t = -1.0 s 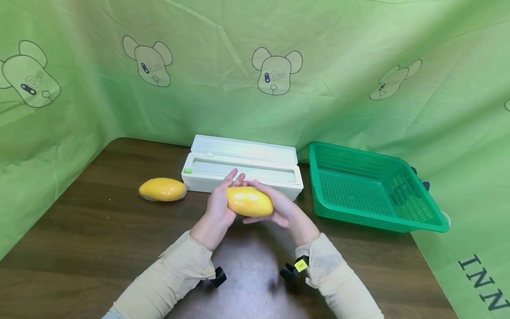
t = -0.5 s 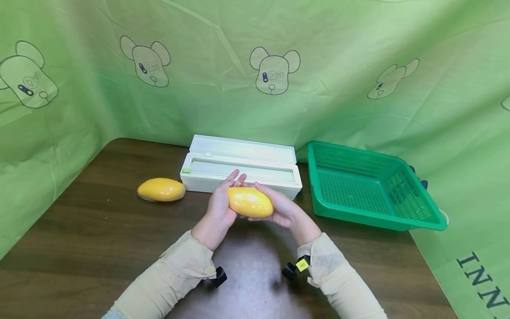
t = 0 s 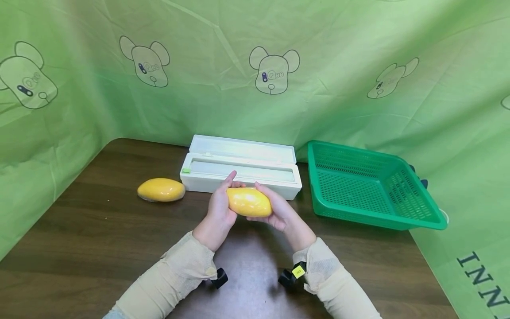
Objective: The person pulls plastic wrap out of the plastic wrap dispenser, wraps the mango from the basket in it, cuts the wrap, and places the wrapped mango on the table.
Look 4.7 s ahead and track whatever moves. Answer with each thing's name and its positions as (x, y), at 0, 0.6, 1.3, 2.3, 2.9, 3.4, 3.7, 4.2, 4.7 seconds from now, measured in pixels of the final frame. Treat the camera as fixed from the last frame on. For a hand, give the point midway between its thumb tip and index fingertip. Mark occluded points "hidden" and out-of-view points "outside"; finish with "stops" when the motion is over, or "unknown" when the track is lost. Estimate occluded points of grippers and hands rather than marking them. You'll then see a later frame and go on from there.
yellow mango in plastic wrap: (249, 202) (246, 198) (249, 202) (251, 203) (253, 206) (251, 209) (252, 213) (250, 219) (248, 222)
left hand: (239, 175) (233, 173) (235, 186) (238, 195) (241, 198) (242, 202) (244, 205) (243, 208) (241, 208)
right hand: (256, 188) (261, 189) (266, 195) (272, 197) (275, 198) (269, 199) (270, 206) (267, 210) (263, 216)

